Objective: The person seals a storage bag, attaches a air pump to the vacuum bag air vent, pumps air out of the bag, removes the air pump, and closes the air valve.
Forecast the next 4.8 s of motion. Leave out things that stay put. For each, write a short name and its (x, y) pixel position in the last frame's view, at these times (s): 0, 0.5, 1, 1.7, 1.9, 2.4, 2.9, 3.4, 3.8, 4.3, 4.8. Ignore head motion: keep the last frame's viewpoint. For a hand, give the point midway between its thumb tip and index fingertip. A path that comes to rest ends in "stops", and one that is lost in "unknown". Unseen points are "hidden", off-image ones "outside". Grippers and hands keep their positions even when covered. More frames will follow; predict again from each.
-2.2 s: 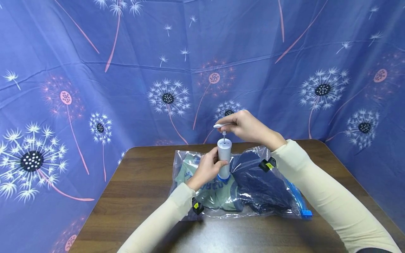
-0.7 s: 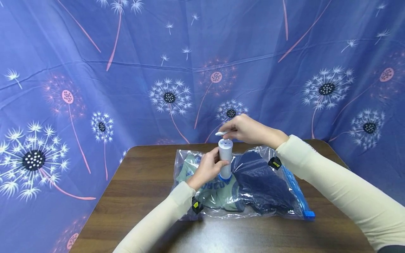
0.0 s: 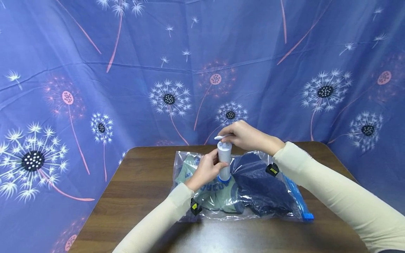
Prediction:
right hand: (224, 140) (224, 128) (224, 115) (224, 136) (224, 139) (224, 139) (224, 139) (224, 139) (224, 138) (224, 123) (221, 117)

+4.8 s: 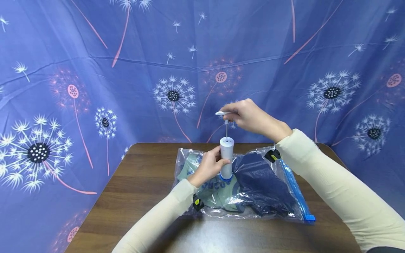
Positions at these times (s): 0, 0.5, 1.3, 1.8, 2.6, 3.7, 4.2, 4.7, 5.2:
right hand: (226, 116) (227, 135) (228, 116) (228, 106) (228, 135) (230, 99) (227, 125) (228, 136) (227, 136)

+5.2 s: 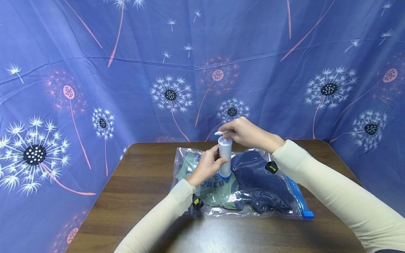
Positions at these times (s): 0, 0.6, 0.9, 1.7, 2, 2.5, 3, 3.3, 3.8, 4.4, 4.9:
right hand: (225, 135) (225, 127) (225, 111) (225, 114) (224, 127) (224, 134) (223, 133) (223, 122) (225, 102) (226, 131) (225, 136)

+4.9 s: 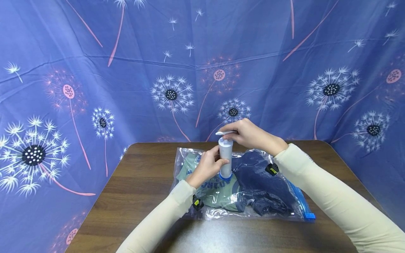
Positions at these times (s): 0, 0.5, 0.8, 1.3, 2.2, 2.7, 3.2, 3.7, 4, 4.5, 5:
right hand: (226, 136) (225, 136) (225, 126) (225, 106) (226, 138) (227, 135) (224, 109) (227, 115) (227, 132) (227, 136) (224, 132)

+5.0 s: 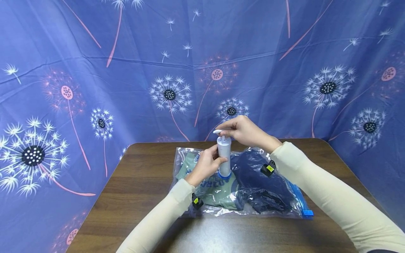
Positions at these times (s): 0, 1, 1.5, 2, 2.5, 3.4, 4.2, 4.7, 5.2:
right hand: (222, 131) (222, 120) (224, 135) (225, 135) (223, 127) (222, 125) (223, 136) (222, 136) (223, 119)

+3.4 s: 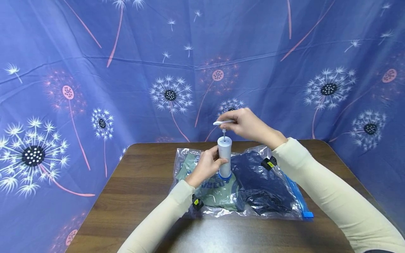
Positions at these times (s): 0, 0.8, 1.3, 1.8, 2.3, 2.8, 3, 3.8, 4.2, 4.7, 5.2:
right hand: (223, 126) (223, 137) (223, 137) (223, 120) (223, 109) (224, 136) (224, 136) (224, 134) (225, 112) (225, 98) (225, 130)

